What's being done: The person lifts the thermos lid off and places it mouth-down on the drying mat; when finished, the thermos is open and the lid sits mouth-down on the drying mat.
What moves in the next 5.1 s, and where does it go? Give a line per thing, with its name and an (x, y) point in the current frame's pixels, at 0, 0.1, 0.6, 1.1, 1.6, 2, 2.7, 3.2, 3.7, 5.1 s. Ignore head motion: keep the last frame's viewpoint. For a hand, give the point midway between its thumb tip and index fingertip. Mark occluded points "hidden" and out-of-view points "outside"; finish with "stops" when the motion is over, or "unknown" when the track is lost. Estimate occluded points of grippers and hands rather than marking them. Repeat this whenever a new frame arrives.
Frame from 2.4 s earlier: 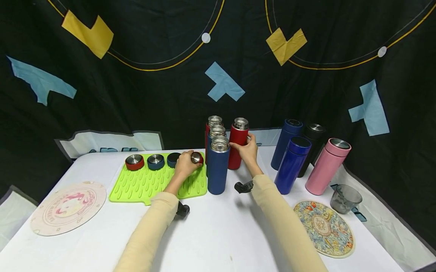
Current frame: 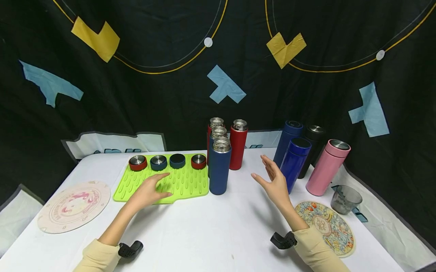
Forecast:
glossy blue thermos body: (292, 167) (292, 167) (292, 167) (292, 167) (291, 169) (291, 169) (286, 174) (274, 176) (255, 182) (223, 181)
glossy blue thermos lid: (300, 146) (300, 146) (300, 146) (300, 146) (300, 146) (300, 146) (297, 149) (280, 149) (256, 154) (199, 175)
left hand: (166, 182) (163, 184) (150, 191) (149, 192) (150, 193) (150, 193) (159, 179) (172, 176) (189, 173) (201, 175)
right hand: (252, 164) (255, 166) (278, 167) (299, 160) (290, 162) (290, 161) (287, 164) (273, 168) (254, 173) (214, 180)

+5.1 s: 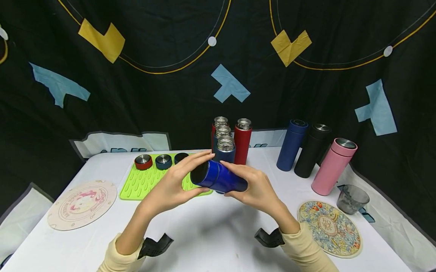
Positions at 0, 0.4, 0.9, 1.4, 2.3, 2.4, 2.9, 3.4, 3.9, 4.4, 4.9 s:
glossy blue thermos body: (227, 180) (226, 184) (229, 184) (231, 182) (236, 178) stops
left hand: (205, 174) (203, 180) (202, 180) (203, 178) (204, 174) (204, 177) (203, 179) (202, 171) (205, 176) (206, 184) (204, 176)

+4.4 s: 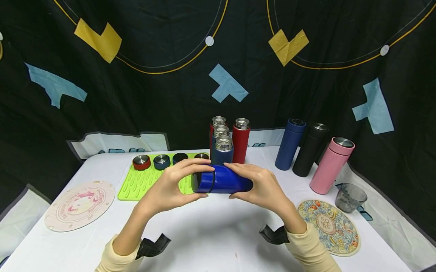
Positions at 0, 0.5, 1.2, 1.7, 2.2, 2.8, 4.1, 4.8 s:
glossy blue thermos body: (236, 180) (237, 177) (239, 178) (240, 174) (238, 178) (241, 175) (250, 157) (250, 156)
glossy blue thermos lid: (203, 180) (200, 175) (204, 178) (203, 172) (205, 177) (203, 173) (173, 171) (150, 177)
left hand: (204, 184) (202, 175) (203, 179) (201, 172) (204, 178) (200, 172) (172, 169) (149, 175)
right hand: (222, 182) (221, 178) (224, 179) (224, 176) (225, 179) (226, 176) (244, 155) (243, 150)

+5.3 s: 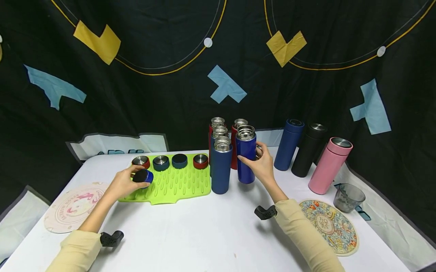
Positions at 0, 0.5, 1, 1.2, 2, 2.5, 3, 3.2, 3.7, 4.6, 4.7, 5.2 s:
glossy blue thermos lid: (143, 178) (137, 176) (135, 177) stops
left hand: (143, 175) (137, 173) (134, 176) (134, 176) (133, 176) (144, 177) (157, 190) (157, 193) stops
right hand: (242, 149) (238, 149) (236, 150) (235, 151) (237, 156) (246, 163) (262, 162) (273, 159) (305, 159) (331, 158) (329, 158) (327, 159)

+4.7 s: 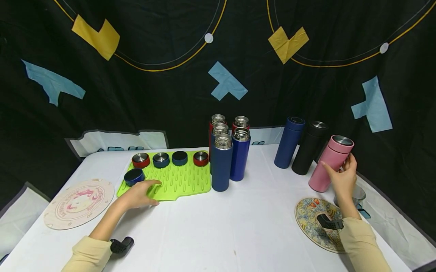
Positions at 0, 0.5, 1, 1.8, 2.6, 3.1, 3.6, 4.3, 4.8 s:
pink thermos body: (328, 166) (329, 166) (327, 166) (294, 173) (250, 177) (228, 172) (224, 176) (226, 179) (226, 181)
pink thermos lid with steel top: (341, 144) (341, 143) (340, 144) (303, 148) (252, 150) (221, 147) (207, 152) (200, 171) (197, 170)
left hand: (157, 193) (157, 193) (157, 188) (170, 175) (190, 167) (196, 155) (197, 157) (200, 173) (198, 173)
right hand: (330, 156) (328, 157) (326, 157) (293, 163) (248, 167) (224, 163) (215, 167) (213, 178) (210, 178)

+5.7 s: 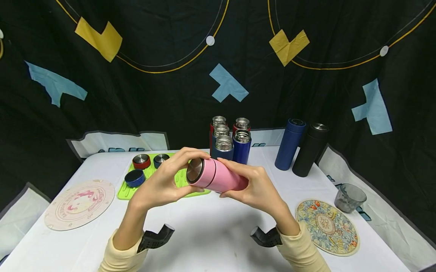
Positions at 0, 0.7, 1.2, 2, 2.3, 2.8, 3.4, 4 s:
left hand: (200, 175) (200, 166) (205, 167) (206, 175) (206, 168) (207, 179) (206, 176) (205, 170)

